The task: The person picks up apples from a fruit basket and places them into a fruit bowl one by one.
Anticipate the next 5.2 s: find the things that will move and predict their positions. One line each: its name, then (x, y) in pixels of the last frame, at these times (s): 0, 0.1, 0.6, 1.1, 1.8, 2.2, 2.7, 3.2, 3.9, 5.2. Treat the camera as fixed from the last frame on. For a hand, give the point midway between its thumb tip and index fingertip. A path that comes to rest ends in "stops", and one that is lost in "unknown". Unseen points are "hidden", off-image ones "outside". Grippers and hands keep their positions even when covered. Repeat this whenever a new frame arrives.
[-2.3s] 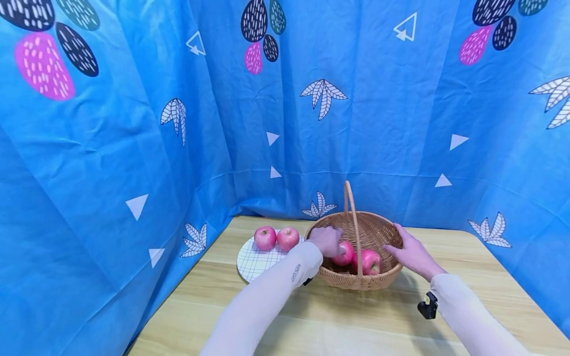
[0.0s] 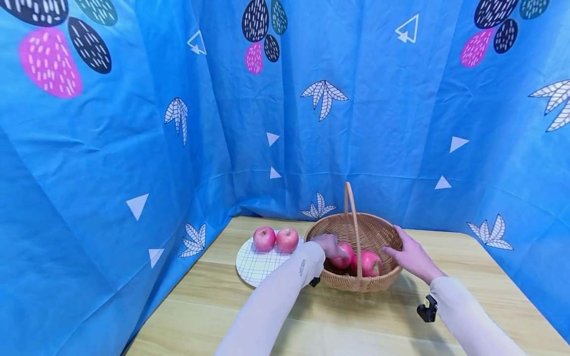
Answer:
red apple: (343, 255) (343, 255) (342, 256) (340, 254) (335, 245) (335, 242) (334, 239) (319, 237) (302, 234) (266, 244)
left hand: (338, 256) (337, 257) (338, 259) (337, 257) (332, 246) (333, 242) (331, 241) (316, 237) (300, 234) (266, 243)

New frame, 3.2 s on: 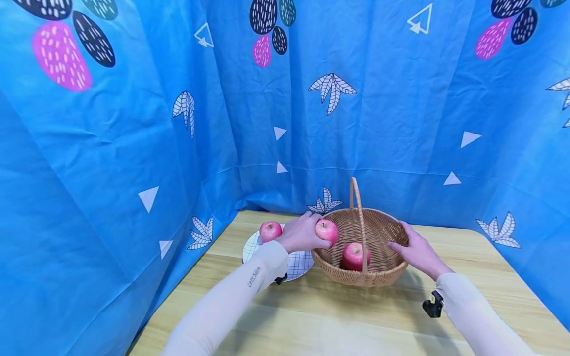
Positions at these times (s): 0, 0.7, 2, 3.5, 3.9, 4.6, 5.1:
red apple: (326, 232) (308, 229) (273, 238) (263, 250) stops
left hand: (323, 233) (307, 230) (273, 238) (260, 253) (260, 253) (267, 236) (280, 234)

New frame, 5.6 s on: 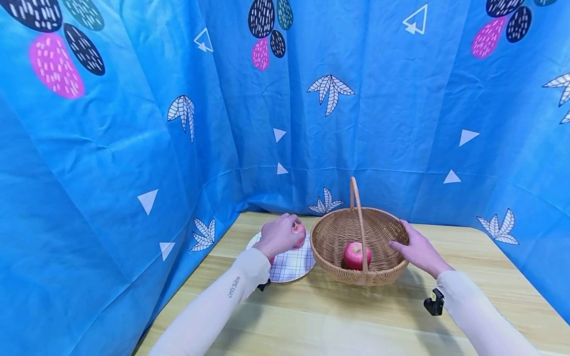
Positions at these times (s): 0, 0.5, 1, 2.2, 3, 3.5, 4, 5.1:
left hand: (298, 229) (319, 231) (334, 233) (360, 249) (364, 250) (359, 255) (360, 255) (360, 250)

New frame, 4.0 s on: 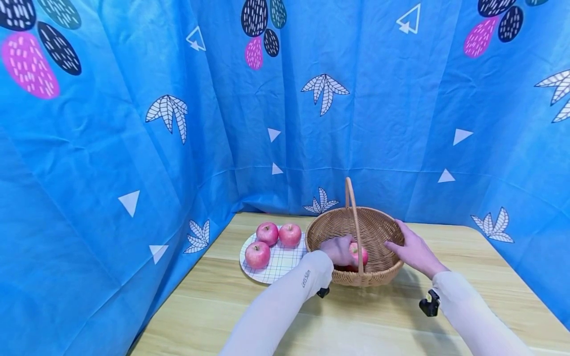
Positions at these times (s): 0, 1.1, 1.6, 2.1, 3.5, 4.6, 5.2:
red apple: (357, 254) (356, 246) (354, 241) (341, 236) (307, 229) (289, 238) (292, 248)
left hand: (355, 255) (355, 250) (353, 244) (339, 238) (306, 228) (287, 240) (288, 245)

